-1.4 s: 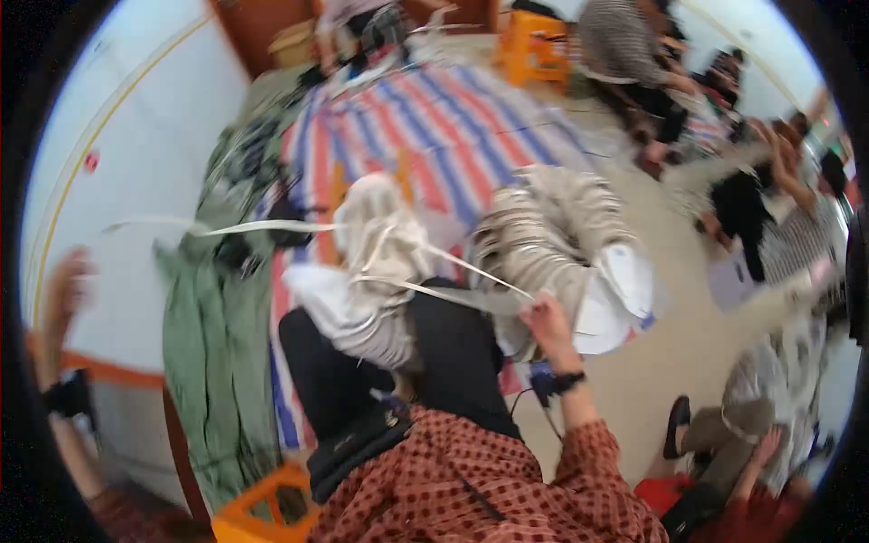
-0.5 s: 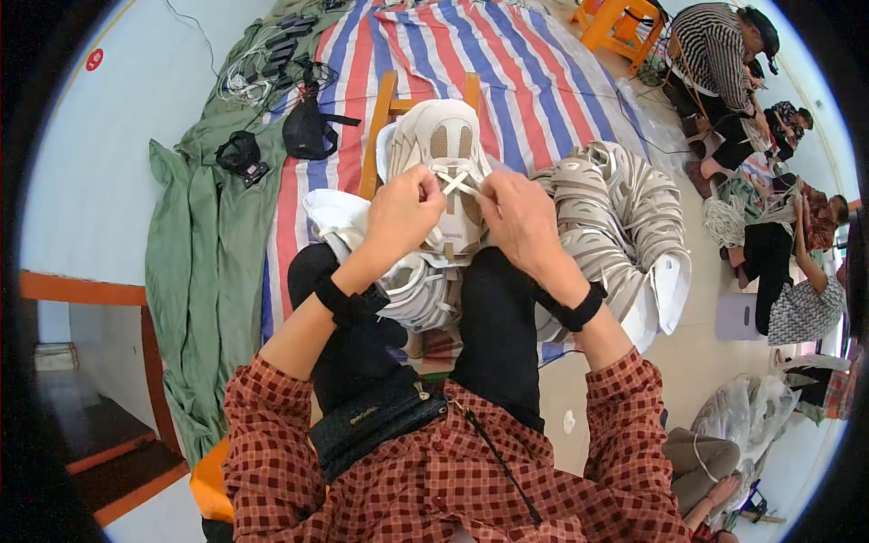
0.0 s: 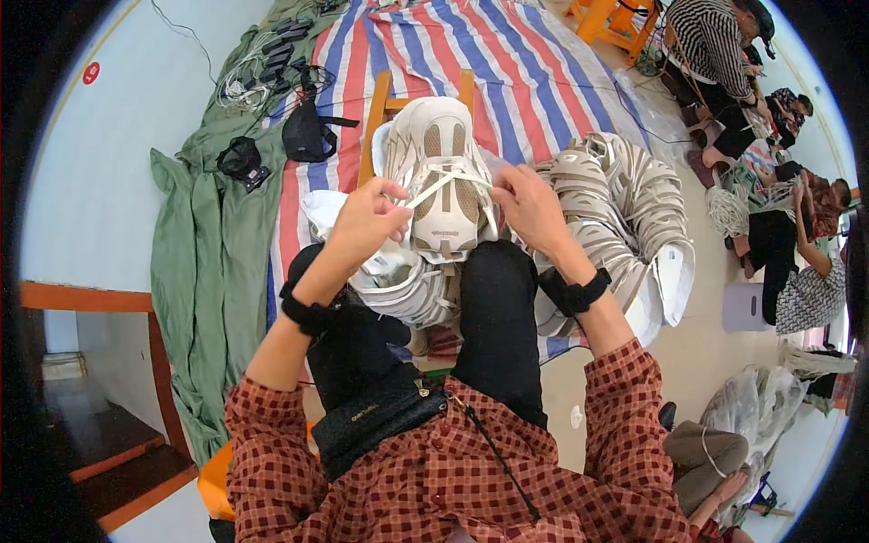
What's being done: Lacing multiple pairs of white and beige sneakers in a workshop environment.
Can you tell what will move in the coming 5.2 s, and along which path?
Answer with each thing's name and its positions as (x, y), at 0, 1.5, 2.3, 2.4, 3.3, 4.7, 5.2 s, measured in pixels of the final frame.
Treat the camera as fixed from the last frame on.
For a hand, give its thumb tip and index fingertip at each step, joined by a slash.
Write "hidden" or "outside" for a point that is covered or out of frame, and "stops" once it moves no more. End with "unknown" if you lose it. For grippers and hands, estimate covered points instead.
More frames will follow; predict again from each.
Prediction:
white shoelace: (448, 178) (437, 179) (452, 177) (451, 177) (437, 173) (429, 176) (432, 179)
left hand: (403, 213)/(400, 198) (237, 244)/(244, 234) (425, 178)/(429, 173) (420, 175)/(425, 169) (409, 192)/(410, 178) (459, 215)/(465, 196) (464, 217)/(474, 192)
right hand: (499, 188)/(504, 185) (550, 195)/(540, 197) (483, 161)/(491, 174) (479, 161)/(491, 172) (449, 212)/(439, 190) (492, 207)/(484, 167) (485, 195)/(477, 171)

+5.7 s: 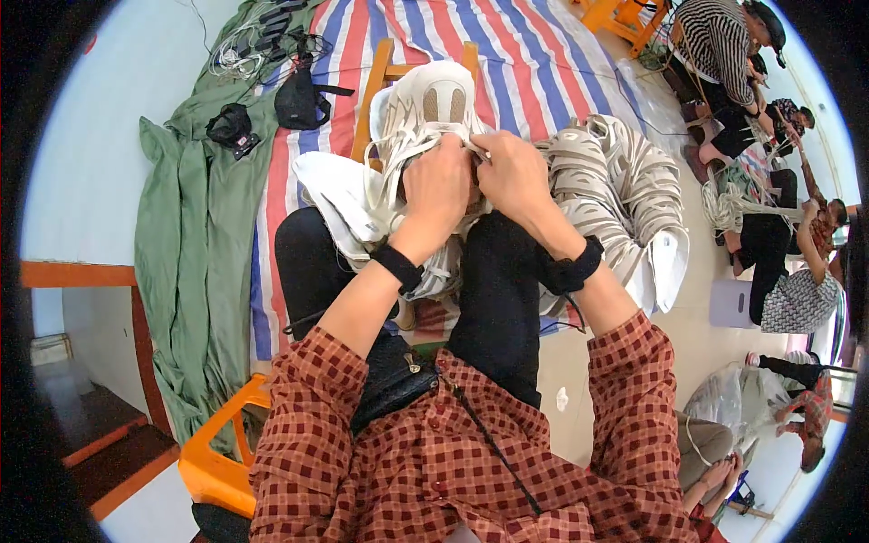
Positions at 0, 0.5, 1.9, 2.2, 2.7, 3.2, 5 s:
white shoelace: (437, 136) (447, 145) (456, 150) (459, 146) (455, 144) (440, 147) (440, 148)
left hand: (466, 151)/(454, 153) (474, 283)/(458, 287) (423, 154)/(428, 153) (464, 197)/(454, 180) (457, 246)/(450, 240) (151, 294)/(151, 295) (392, 228)/(383, 233)
right hand: (491, 161)/(478, 139) (504, 161)/(506, 137) (738, 324)/(737, 316) (623, 269)/(620, 261) (499, 156)/(494, 143) (485, 148)/(486, 143) (477, 168)/(487, 162)

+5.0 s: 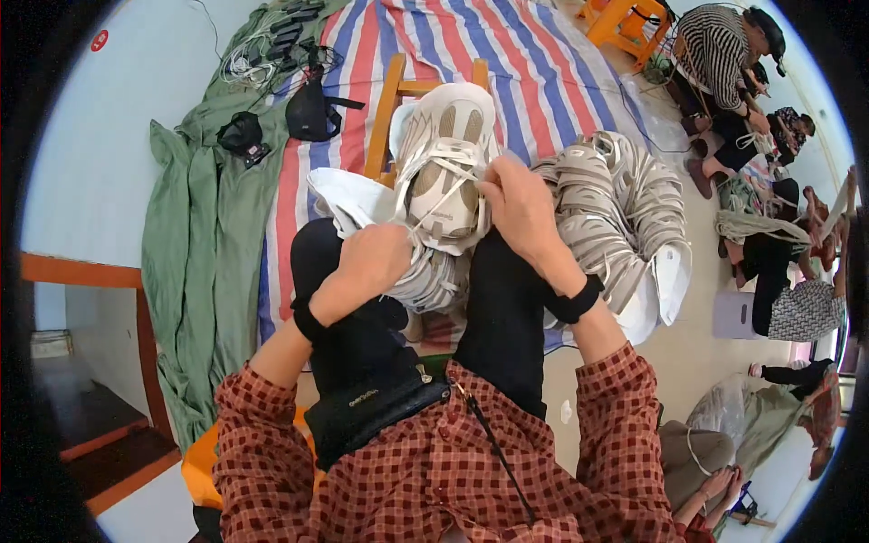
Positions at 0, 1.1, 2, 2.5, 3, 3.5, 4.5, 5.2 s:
white shoelace: (451, 166) (442, 169) (460, 168) (487, 196) (488, 199) (470, 181) (442, 165) (452, 168)
white and beige sneaker upper: (452, 166) (451, 165) (453, 163) (445, 146) (436, 151) (452, 163) stops
left hand: (403, 243)/(394, 247) (168, 233)/(176, 222) (425, 147)/(436, 141) (445, 165)/(438, 148) (434, 158)/(421, 151) (474, 139)/(486, 137) (82, 294)/(81, 277) (444, 217)/(453, 205)
right hand: (486, 185)/(496, 180) (716, 310)/(724, 292) (736, 314)/(728, 302) (722, 430)/(726, 422) (707, 420)/(710, 411) (731, 394)/(730, 389) (553, 192)/(547, 192) (501, 177)/(499, 172)

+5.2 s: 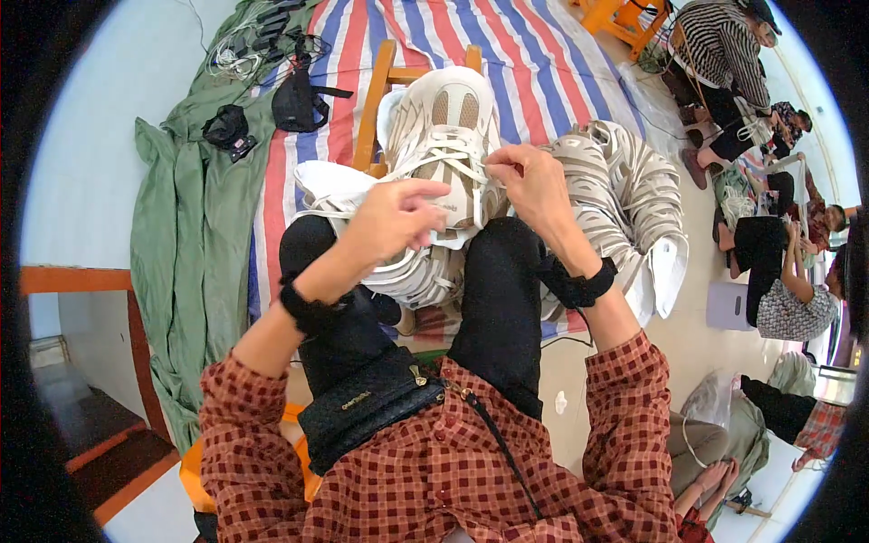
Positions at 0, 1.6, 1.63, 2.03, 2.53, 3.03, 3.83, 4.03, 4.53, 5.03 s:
white shoelace: (445, 157) (458, 138) (444, 144) (445, 145) (438, 143) (436, 151) (440, 155) (451, 159) (451, 174) (453, 158)
white and beige sneaker upper: (448, 152) (464, 144) (452, 146) (454, 147) (447, 141) (449, 155) (448, 155) (451, 161) (451, 161) (448, 152)
left hand: (437, 210)/(446, 197) (422, 154)/(420, 143) (418, 162)/(415, 147) (395, 167)/(404, 145) (415, 173)/(420, 160) (475, 260)/(476, 248) (472, 177)/(467, 177) (496, 396)/(491, 390) (383, 286)/(380, 300) (424, 153)/(411, 149)
right hand: (497, 167)/(494, 162) (470, 137)/(481, 132) (474, 139)/(484, 132) (468, 189)/(477, 167) (449, 184)/(455, 172) (495, 177)/(491, 149) (501, 199)/(491, 175) (515, 272)/(501, 254) (694, 313)/(684, 304) (576, 297)/(569, 284)

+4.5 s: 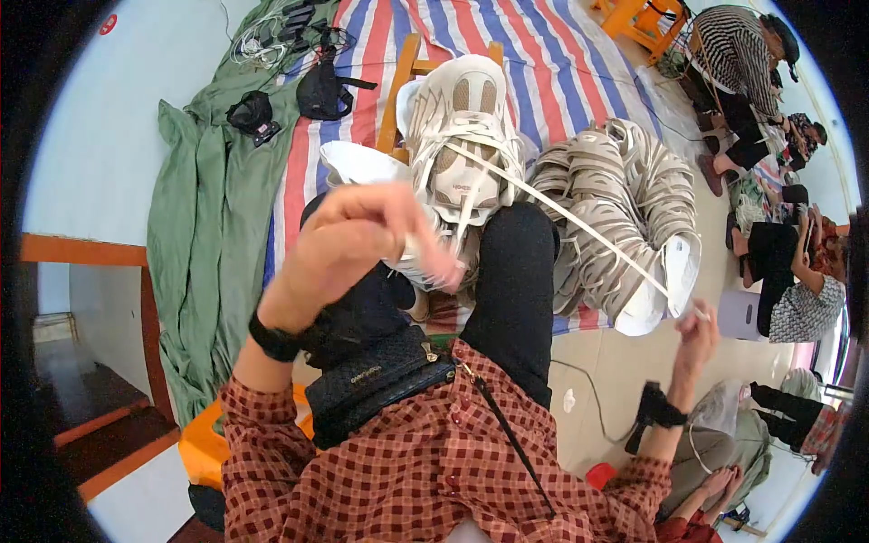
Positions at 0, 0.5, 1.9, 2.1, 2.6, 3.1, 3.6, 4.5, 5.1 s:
left hand: (403, 239)/(399, 253) (446, 137)/(434, 134) (431, 225)/(433, 222) (268, 218)/(268, 214) (357, 192)/(350, 162) (371, 153)/(368, 156) (366, 193)/(361, 191) (261, 178)/(266, 169) (433, 153)/(433, 147)
right hand: (706, 309)/(696, 300) (589, 284)/(583, 272) (515, 150)/(517, 142) (517, 147)/(520, 140) (511, 193)/(526, 189) (547, 190)/(555, 194) (563, 199)/(568, 201) (595, 191)/(588, 183) (534, 162)/(528, 179)

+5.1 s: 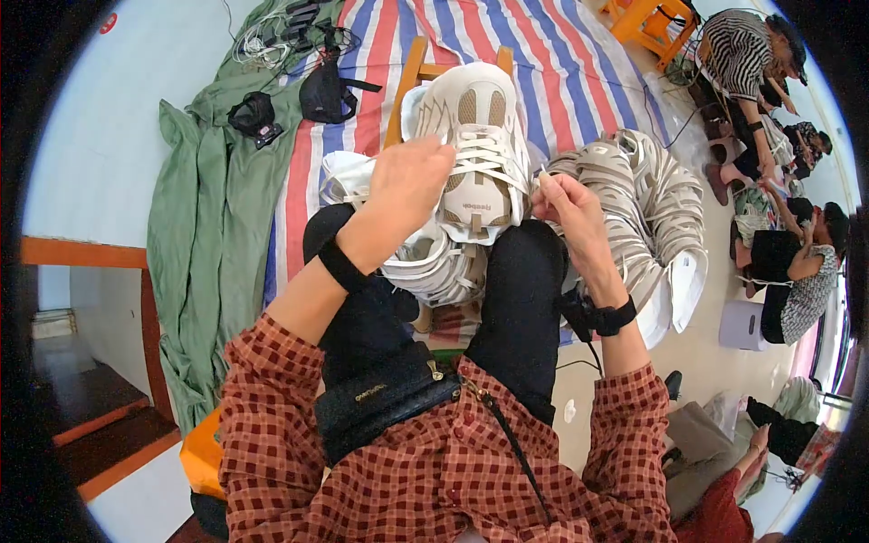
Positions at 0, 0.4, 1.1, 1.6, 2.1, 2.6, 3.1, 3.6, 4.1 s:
white shoelace: (478, 160) (476, 160) (476, 152) (478, 153) (461, 151) (469, 160) (485, 158) (458, 152) (462, 155)
white and beige sneaker upper: (478, 152) (478, 152) (476, 150) (475, 153) (462, 139) (486, 147) (489, 151) (470, 150) (476, 151)
left hand: (439, 167)/(438, 161) (434, 165)/(429, 162) (445, 188)/(428, 163) (434, 177)/(444, 160) (409, 184)/(416, 177) (462, 287)/(469, 284) (432, 249)/(436, 239) (454, 229)/(462, 223) (450, 236)/(457, 227)
right hand: (544, 180)/(537, 196) (527, 174)/(531, 199) (505, 186)/(519, 173) (515, 191)/(510, 161) (466, 204)/(468, 197) (465, 194)/(471, 178) (438, 234)/(441, 228) (499, 180)/(499, 172) (490, 176)/(494, 173)

